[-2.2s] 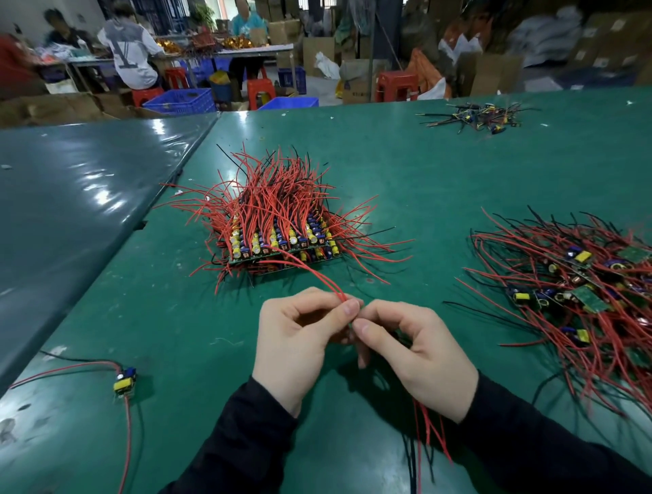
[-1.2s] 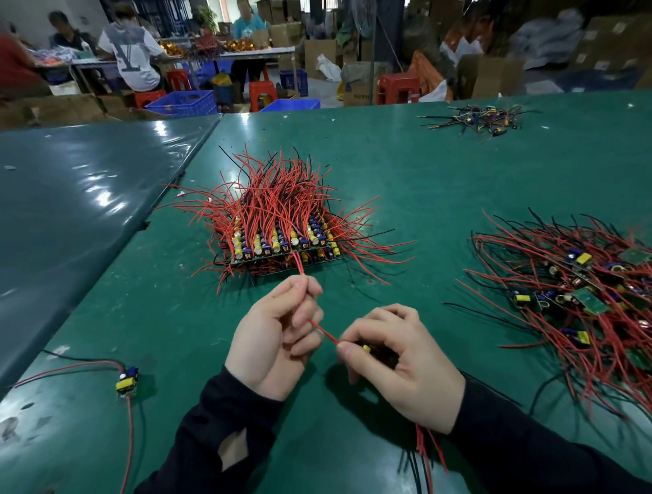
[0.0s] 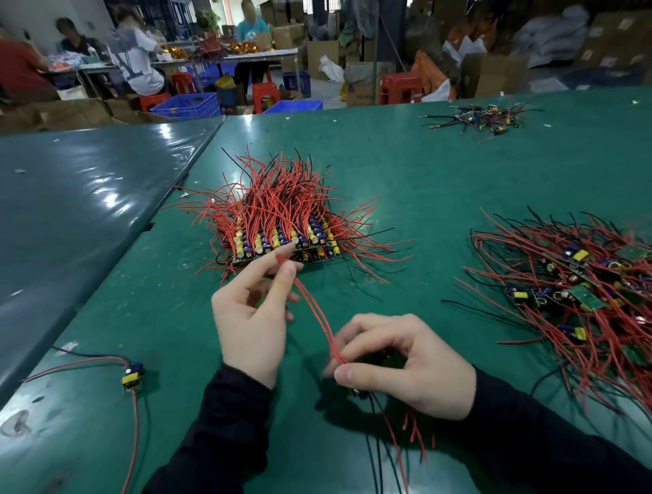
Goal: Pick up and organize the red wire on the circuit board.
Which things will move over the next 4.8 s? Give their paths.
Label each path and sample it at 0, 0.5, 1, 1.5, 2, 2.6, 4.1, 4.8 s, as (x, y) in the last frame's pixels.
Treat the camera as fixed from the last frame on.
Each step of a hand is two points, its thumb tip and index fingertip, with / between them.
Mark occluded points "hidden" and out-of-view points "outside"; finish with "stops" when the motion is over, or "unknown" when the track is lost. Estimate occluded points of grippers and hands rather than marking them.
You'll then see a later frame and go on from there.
small circuit board with red and black wires: (359, 385) (386, 291) (349, 294) (354, 324) (370, 337) (385, 345) (378, 369) (386, 362)
left hand: (291, 265)/(292, 245) (360, 302)/(375, 329) (327, 283)/(339, 286) (350, 295)/(352, 303) (358, 311)/(362, 311) (362, 302)/(372, 313) (324, 292)/(327, 275) (321, 285)/(315, 269)
right hand: (332, 371)/(327, 373) (395, 279)/(388, 276) (358, 324)/(361, 298) (354, 331)/(341, 314) (344, 326)/(342, 336) (356, 320)/(352, 339) (342, 349)/(353, 371) (352, 342)/(359, 367)

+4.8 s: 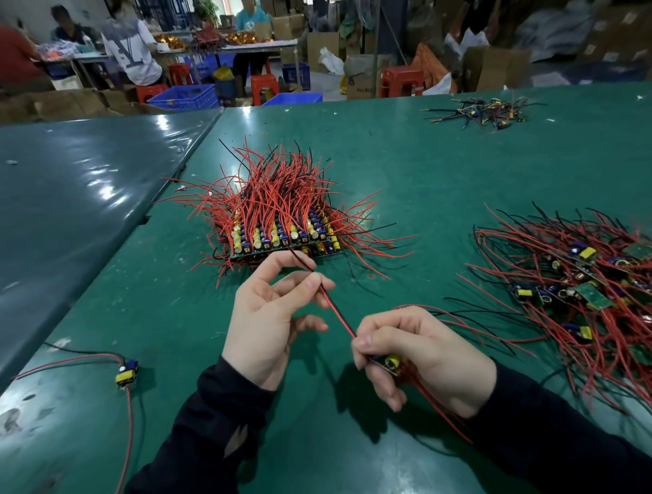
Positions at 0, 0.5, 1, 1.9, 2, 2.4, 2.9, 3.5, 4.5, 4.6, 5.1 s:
small circuit board with red and black wires: (388, 363) (388, 363) (384, 365) (391, 353) (387, 356) (386, 348) (393, 353) (420, 314) hidden hidden hidden
small circuit board with red and black wires: hidden hidden hidden hidden hidden hidden hidden hidden (378, 318) (362, 300) (356, 301)
small circuit board with red and black wires: hidden hidden hidden hidden hidden hidden hidden hidden (381, 308) (363, 290) (362, 298)
left hand: (321, 282)/(315, 265) (309, 274)/(302, 267) (294, 265)/(290, 264) (280, 262)/(287, 268) (283, 270)/(291, 272) (302, 279)/(311, 287) (296, 267)/(306, 271) (258, 245)/(294, 253) (381, 327)/(376, 324) (370, 310)/(365, 309) (367, 305)/(341, 293)
right hand: (354, 342)/(361, 368) (354, 343)/(361, 370) (351, 345)/(357, 371) (356, 336)/(363, 357) (353, 338)/(360, 358) (356, 324)/(350, 340) (361, 331)/(354, 347) (401, 293)/(384, 284) outside (532, 201)/(520, 212) (358, 310)/(353, 310)

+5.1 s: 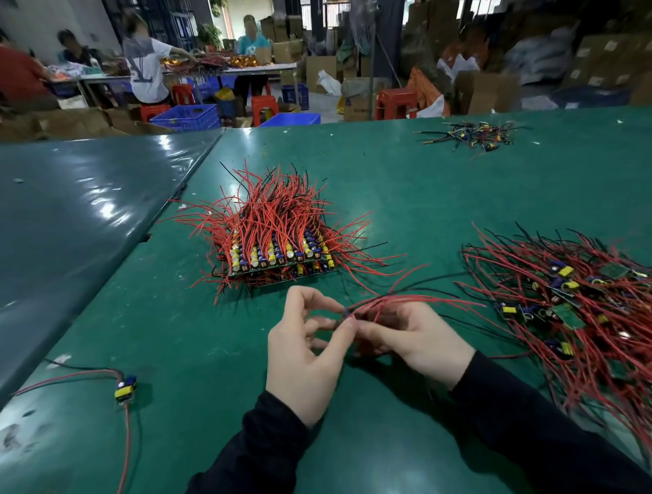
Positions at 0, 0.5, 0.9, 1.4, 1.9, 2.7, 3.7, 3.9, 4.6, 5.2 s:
small circuit board with red and black wires: (346, 319) (346, 325) (343, 316) (327, 327) (337, 353) (346, 315) (343, 327) (343, 329) (323, 323) (301, 301)
small circuit board with red and black wires: (352, 316) (355, 328) (353, 327) (336, 318) (344, 342) (358, 311) (357, 325) (359, 329) (374, 306) (393, 323)
left hand: (356, 323)/(332, 310) (346, 306)/(344, 327) (351, 318)/(345, 319) (355, 333)/(341, 322) (368, 359)/(342, 315) (360, 328)/(350, 317) (346, 330)/(349, 330) (347, 335)/(349, 333) (329, 330)/(328, 308) (304, 303)/(296, 296)
right hand: (349, 327)/(344, 327) (361, 330)/(355, 337) (356, 346)/(353, 330) (379, 299)/(361, 303) (340, 352)/(346, 347) (356, 322)/(356, 318) (359, 339)/(352, 324) (360, 341)/(353, 326) (376, 312)/(368, 299) (379, 308)/(378, 321)

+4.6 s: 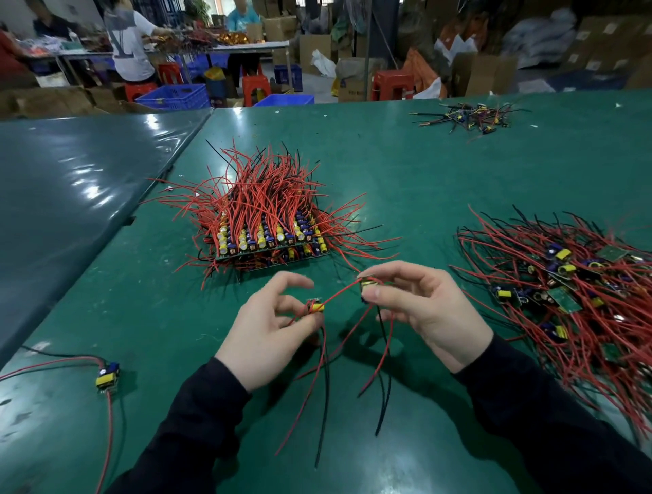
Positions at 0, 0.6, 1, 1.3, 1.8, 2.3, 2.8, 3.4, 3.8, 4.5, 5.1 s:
small circuit board with red and black wires: (315, 307) (292, 284) (329, 289) (345, 295) (351, 299) (345, 322) (336, 328) (358, 316) (362, 319) (355, 344) (358, 338)
small circuit board with red and black wires: (368, 288) (387, 306) (382, 333) stops
left hand: (321, 314)/(320, 291) (295, 286)/(286, 279) (334, 298)/(324, 287) (341, 306)/(341, 284) (233, 233)/(327, 248) (343, 305)/(351, 302) (326, 299)/(331, 315) (342, 297)/(349, 305) (338, 291)/(356, 301) (337, 300)/(337, 329) (341, 307)/(344, 316)
right hand: (369, 295)/(361, 281) (373, 292)/(371, 305) (352, 302)/(348, 274) (343, 312)/(338, 302) (348, 305)/(347, 304) (349, 327)/(342, 333) (339, 337)/(332, 337) (336, 314)/(341, 332) (345, 303)/(341, 334) (330, 333)/(333, 352) (340, 321)/(344, 346)

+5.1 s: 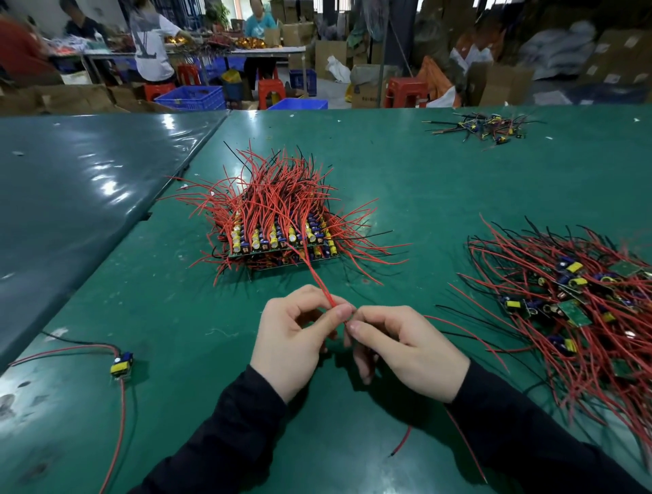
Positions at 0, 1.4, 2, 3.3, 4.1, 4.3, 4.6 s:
small circuit board with red and black wires: (365, 341) (357, 358) (355, 368) (368, 359) (379, 289) (340, 280) (305, 270)
left hand: (350, 309)/(352, 318) (308, 288)/(319, 281) (290, 279)/(300, 269) (274, 266)/(285, 261) (344, 314)/(355, 285) (313, 279)/(325, 269) (279, 262)/(284, 244)
right hand: (348, 323)/(351, 348) (338, 340)/(343, 367) (333, 352)/(340, 377) (340, 338)/(342, 363) (388, 283)/(388, 281) (357, 319)/(346, 294) (417, 283)/(411, 251)

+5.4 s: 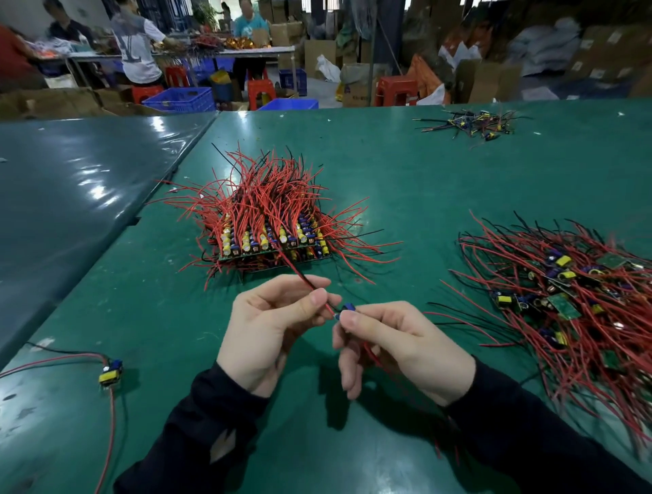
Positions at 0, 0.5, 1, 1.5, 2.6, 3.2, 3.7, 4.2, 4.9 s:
small circuit board with red and black wires: (346, 313) (345, 341) (358, 366) (358, 368) (348, 374) (305, 361) (453, 245) hidden hidden
small circuit board with red and black wires: (410, 329) (410, 329) (410, 329) (410, 329) (410, 329) (410, 329) (410, 329) (410, 329) (346, 305)
left hand: (325, 301)/(334, 288) (338, 310)/(337, 298) (323, 299)/(329, 284) (319, 289)/(318, 278) (264, 264)/(260, 272) (229, 248)/(223, 257) (260, 258)/(258, 254) (332, 305)/(333, 307) (352, 322)/(348, 294)
right hand: (334, 315)/(334, 347) (324, 338)/(329, 373) (329, 348)/(345, 374) (331, 349)/(349, 376) (322, 356)/(335, 380) (339, 393)/(333, 370) (491, 279)/(473, 299) outside/(623, 214) (341, 315)/(348, 289)

